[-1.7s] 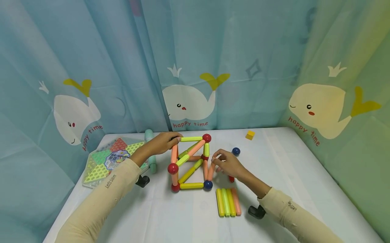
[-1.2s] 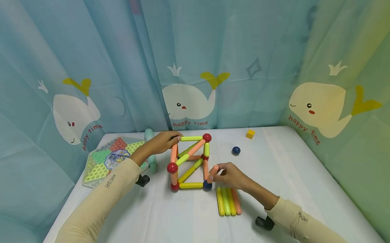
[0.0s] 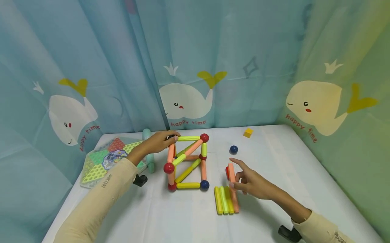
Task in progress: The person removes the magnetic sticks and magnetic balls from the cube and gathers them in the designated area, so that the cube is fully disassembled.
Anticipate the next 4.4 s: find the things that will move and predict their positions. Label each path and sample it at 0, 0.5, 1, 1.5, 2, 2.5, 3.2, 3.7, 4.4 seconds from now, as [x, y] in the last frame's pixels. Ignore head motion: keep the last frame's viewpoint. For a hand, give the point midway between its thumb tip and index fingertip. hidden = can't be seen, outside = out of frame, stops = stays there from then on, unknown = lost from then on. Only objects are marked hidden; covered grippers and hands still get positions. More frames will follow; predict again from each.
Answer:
long pink magnetic stick: [232, 173] [245, 192] [241, 198] stops
short lime-green magnetic stick: [204, 150] [204, 150] [204, 150] [204, 150] [204, 150] [205, 148] [209, 146] [211, 143] [214, 145]
right hand: [236, 174] [249, 186] [243, 191] [245, 182] [217, 153] [211, 148] [214, 146] [215, 143] [215, 143]

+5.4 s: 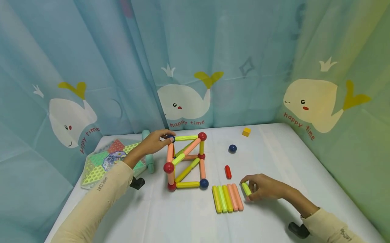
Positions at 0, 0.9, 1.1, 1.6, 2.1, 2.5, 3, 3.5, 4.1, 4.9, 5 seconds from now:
short lime-green magnetic stick: [246, 189] [232, 170] [230, 170] [227, 170] stops
right hand: [250, 192] [235, 173] [233, 173] [229, 172] [229, 172] [231, 161] [211, 144] [208, 142] [210, 141] [210, 156] [210, 156]

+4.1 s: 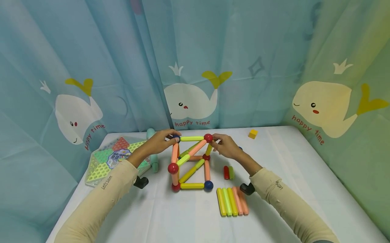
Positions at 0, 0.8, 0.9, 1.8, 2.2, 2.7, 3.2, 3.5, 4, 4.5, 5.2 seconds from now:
long yellow magnetic stick: [209, 149] [212, 154] [213, 154] [256, 183] [251, 202] [250, 203] stops
right hand: [217, 143] [216, 158] [216, 158] [253, 178] [251, 189] [249, 189] [248, 171] [228, 144] [211, 137] stops

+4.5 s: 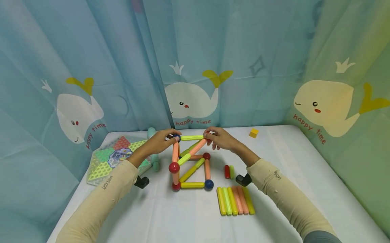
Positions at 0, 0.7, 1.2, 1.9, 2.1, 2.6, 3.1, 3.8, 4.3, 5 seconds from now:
right hand: [211, 136] [211, 137] [210, 138] [208, 137] [209, 135] [212, 139] [213, 142] [205, 145] stops

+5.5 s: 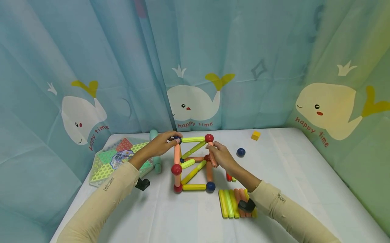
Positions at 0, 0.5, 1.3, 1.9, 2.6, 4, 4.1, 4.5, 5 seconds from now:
long pink magnetic stick: [213, 155] [215, 150] [264, 185] [260, 198] [257, 202] [260, 209] stops
short lime-green magnetic stick: [188, 163] [188, 163] [188, 163] [188, 163] [188, 163] [188, 166] [188, 166] [187, 166] [199, 167]
right hand: [214, 147] [215, 146] [260, 178] [260, 189] [259, 192] [188, 171] [188, 171] [187, 172] [200, 173]

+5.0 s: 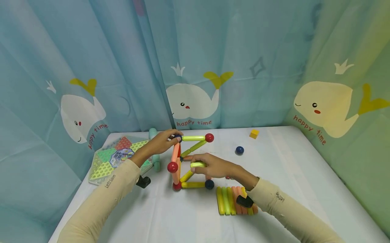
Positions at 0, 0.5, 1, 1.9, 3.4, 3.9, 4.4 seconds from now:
short lime-green magnetic stick: [197, 165] [246, 175] [259, 184] [236, 171] [233, 171] stops
right hand: [199, 170] [248, 179] [262, 186] [239, 174] [212, 140] stops

